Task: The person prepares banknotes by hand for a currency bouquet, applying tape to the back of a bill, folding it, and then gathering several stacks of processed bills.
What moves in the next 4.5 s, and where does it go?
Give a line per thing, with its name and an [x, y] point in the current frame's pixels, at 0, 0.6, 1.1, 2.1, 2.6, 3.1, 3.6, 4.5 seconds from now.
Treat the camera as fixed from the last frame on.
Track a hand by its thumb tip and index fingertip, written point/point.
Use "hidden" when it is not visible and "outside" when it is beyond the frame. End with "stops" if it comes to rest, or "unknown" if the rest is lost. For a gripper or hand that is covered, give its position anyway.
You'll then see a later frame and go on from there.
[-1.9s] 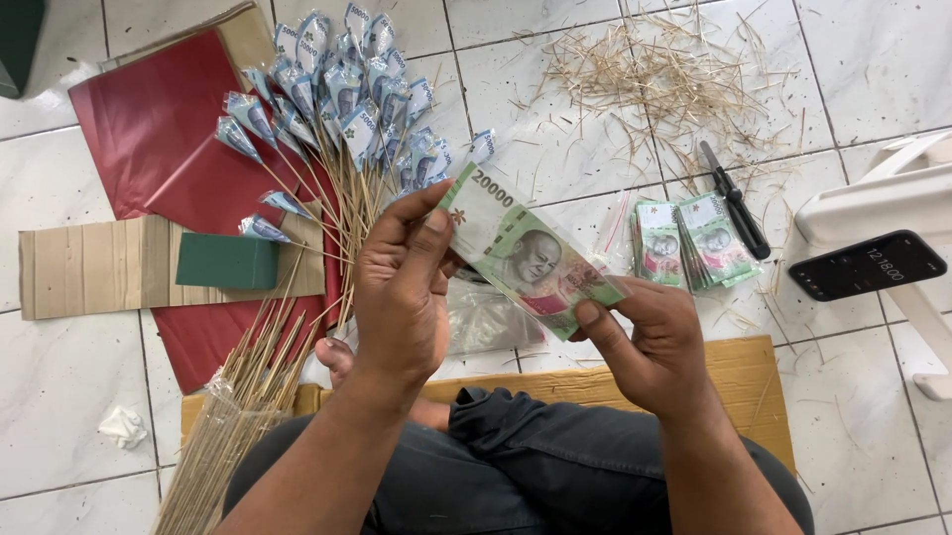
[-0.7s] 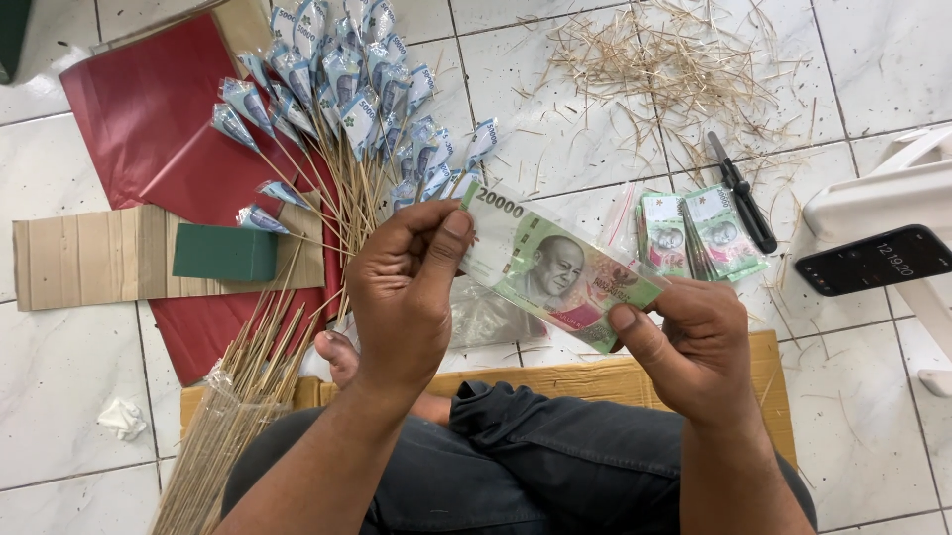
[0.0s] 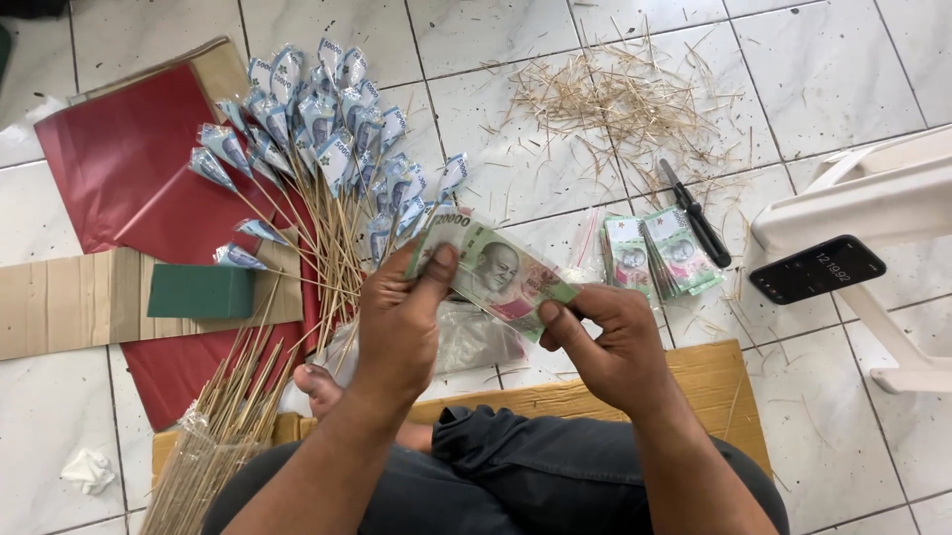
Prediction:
green 20000 banknote in clear sleeve: [495, 272] [516, 242] [495, 252] [535, 332] [528, 318] [524, 311] [524, 298] [500, 315]
left hand: [445, 252]/[457, 232] [454, 284]/[491, 261] [469, 258]/[492, 241] [488, 270]/[511, 243] [518, 294]/[517, 270] [518, 287]/[517, 272] [521, 292]/[521, 277] [525, 320]/[508, 327]
right hand: [543, 303]/[542, 342] [573, 287]/[566, 331] [539, 296]/[541, 337] [549, 291]/[544, 260] [535, 311]/[542, 251] [532, 319]/[534, 263] [542, 298]/[539, 265] [511, 332]/[509, 324]

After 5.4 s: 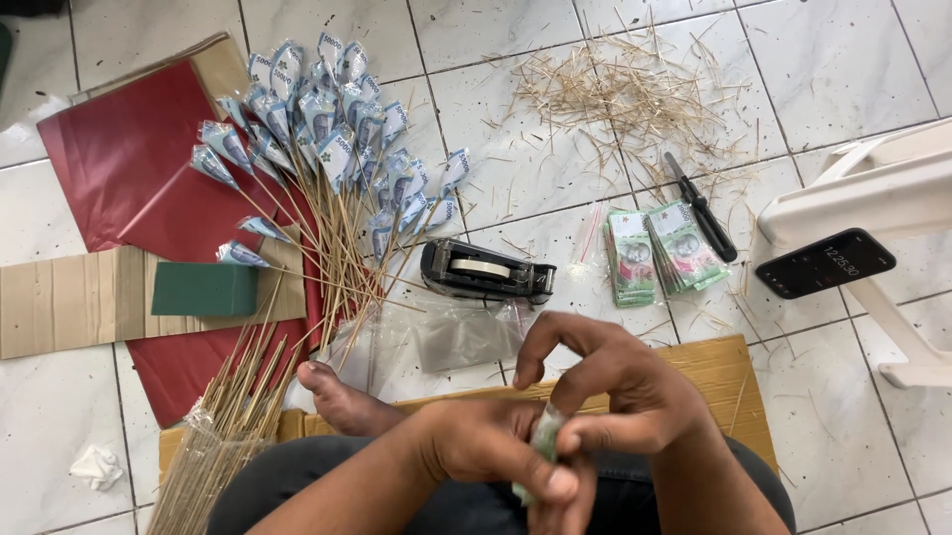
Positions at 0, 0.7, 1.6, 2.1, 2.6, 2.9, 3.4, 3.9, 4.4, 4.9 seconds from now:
green 20000 banknote in clear sleeve: [541, 446] [550, 338] [604, 269] [531, 276] [534, 268] [557, 311] [504, 255] [498, 268] [683, 241] [671, 242]
thick stack of green banknotes: [684, 247] [684, 247] [684, 247] [684, 247] [684, 247] [684, 247] [684, 247] [684, 247] [684, 247] [653, 258]
left hand: [566, 494]/[580, 528] [551, 305]/[558, 357] [515, 277]/[547, 302] [541, 300]/[535, 251] [517, 287]/[506, 226] [536, 313]/[559, 275] [498, 246]/[512, 244] [441, 238]/[453, 217] [481, 253]/[479, 231] [484, 255]/[487, 235]
right hand: [563, 434]/[555, 427] [586, 332]/[574, 352] [652, 236]/[612, 258] [560, 298]/[546, 271] [555, 294]/[562, 302] [559, 291]/[558, 302] [526, 288]/[529, 280] [543, 278]/[537, 267] [706, 266]/[714, 263] [673, 271]/[707, 259]

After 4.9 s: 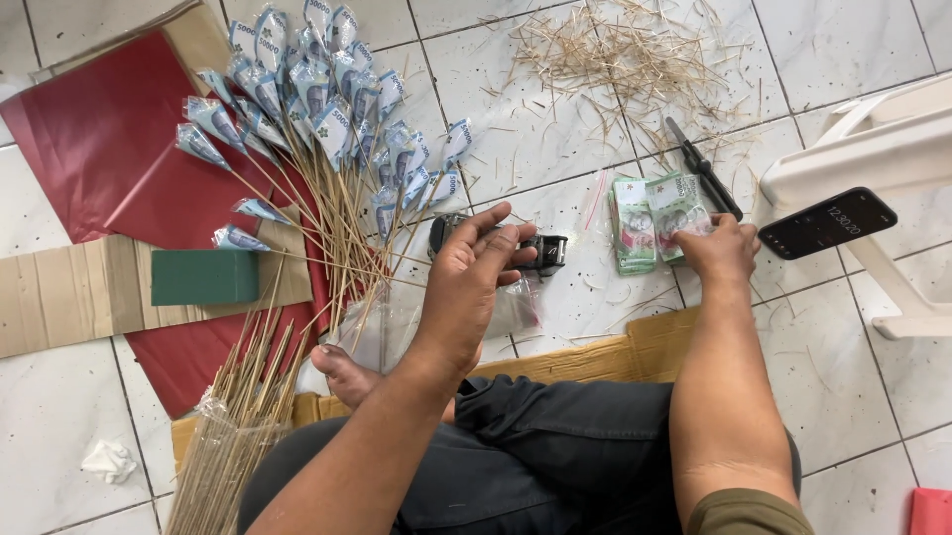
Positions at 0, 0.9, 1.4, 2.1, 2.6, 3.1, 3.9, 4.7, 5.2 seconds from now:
green 20000 banknote in clear sleeve: [680, 208] [644, 218] [639, 217] [714, 241] [693, 242] [723, 240] [639, 191] [632, 180] [624, 185]
thick stack of green banknotes: [681, 224] [652, 242] [650, 237] [700, 269] [670, 270] [695, 267] [622, 293] [515, 235] [491, 243]
left hand: [510, 228]/[507, 207] [518, 229]/[519, 210] [524, 231]/[527, 211] [568, 262]/[567, 247] [575, 272]/[575, 256] [580, 282]/[578, 265] [553, 232]/[575, 218] [493, 206]/[469, 155] [495, 213]/[472, 160]
right hand: [680, 237]/[713, 224] [629, 256]/[690, 239] [631, 251]/[684, 227] [709, 257]/[733, 250] [712, 268]/[724, 245] [732, 263]/[742, 253] [601, 288]/[587, 262] [639, 186]/[678, 193] [624, 196]/[658, 191]

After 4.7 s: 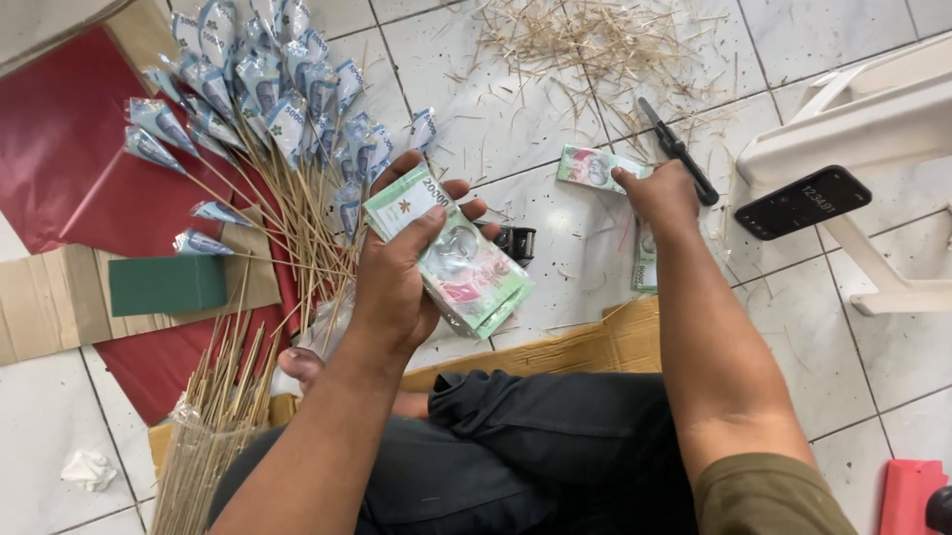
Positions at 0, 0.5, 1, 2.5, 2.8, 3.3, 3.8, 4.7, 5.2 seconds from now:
green 20000 banknote in clear sleeve: [602, 169] [596, 175] [658, 242] [655, 231] stops
thick stack of green banknotes: [448, 251] [445, 263] [451, 271] [444, 257] [438, 266] [449, 310] [455, 330] [457, 324] [459, 322]
left hand: [441, 212]/[415, 158] [441, 220]/[416, 165] [450, 221]/[425, 167] [403, 215]/[398, 176] [387, 204]/[402, 207] [388, 244]/[415, 246] [391, 254]/[419, 258] stops
right hand: [611, 174]/[652, 180] [597, 184]/[631, 178] [680, 233]/[675, 209] [499, 309]/[482, 254] [473, 324]/[509, 247] [477, 355]/[472, 362] [489, 391]/[490, 394] [488, 373]/[481, 383] [481, 361]/[480, 385]

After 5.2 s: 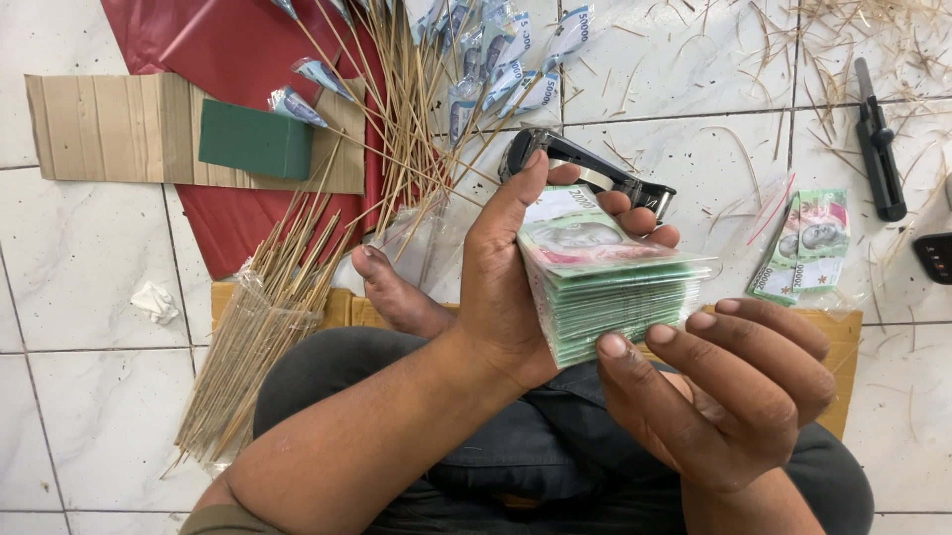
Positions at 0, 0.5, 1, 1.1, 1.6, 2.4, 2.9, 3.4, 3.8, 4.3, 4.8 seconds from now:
thick stack of green banknotes: [607, 276] [605, 274] [604, 274] [605, 274] [608, 273] [609, 271] [608, 270] [609, 271] [606, 270] [600, 281] [706, 361]
left hand: [540, 157]/[573, 177] [542, 154]/[575, 177] [542, 156]/[575, 175] [543, 157]/[576, 176] [546, 159]/[577, 178] [548, 165]/[576, 179] [548, 162]/[576, 177] [551, 165]/[579, 180] [543, 159]/[572, 171] [567, 177]/[581, 176] [692, 450]/[791, 262]
right hand: [619, 332]/[613, 360] [614, 336]/[617, 355] [610, 339]/[613, 351] [613, 339]/[616, 351] [613, 329]/[612, 347] [611, 333]/[615, 332] [610, 336]/[615, 340] [614, 329]/[618, 334] [617, 343]/[621, 360] [638, 301]/[774, 225] [731, 347]/[712, 316]

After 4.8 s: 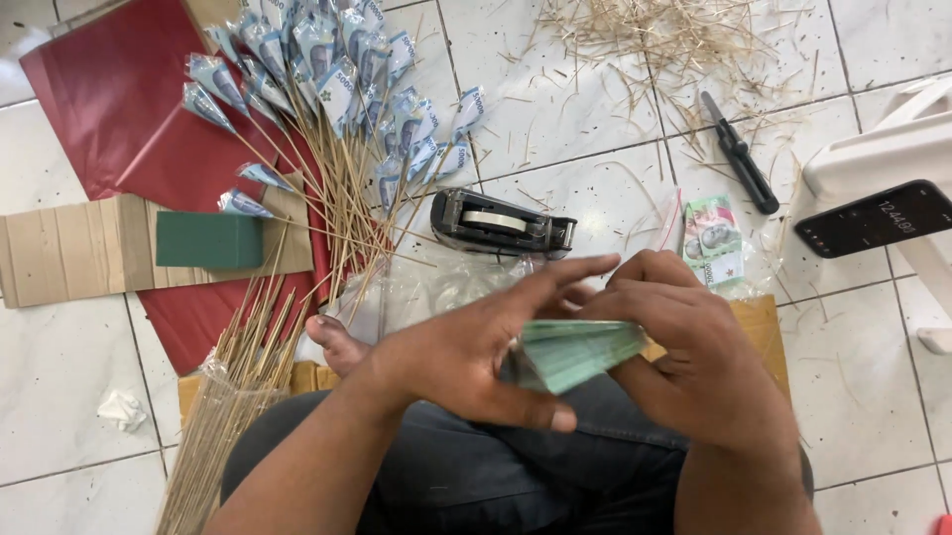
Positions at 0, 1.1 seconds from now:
thick stack of green banknotes: [576, 349] [526, 369]
left hand: [567, 422]/[611, 259] [577, 372]/[564, 288]
right hand: [604, 336]/[577, 313] [557, 381]/[566, 373]

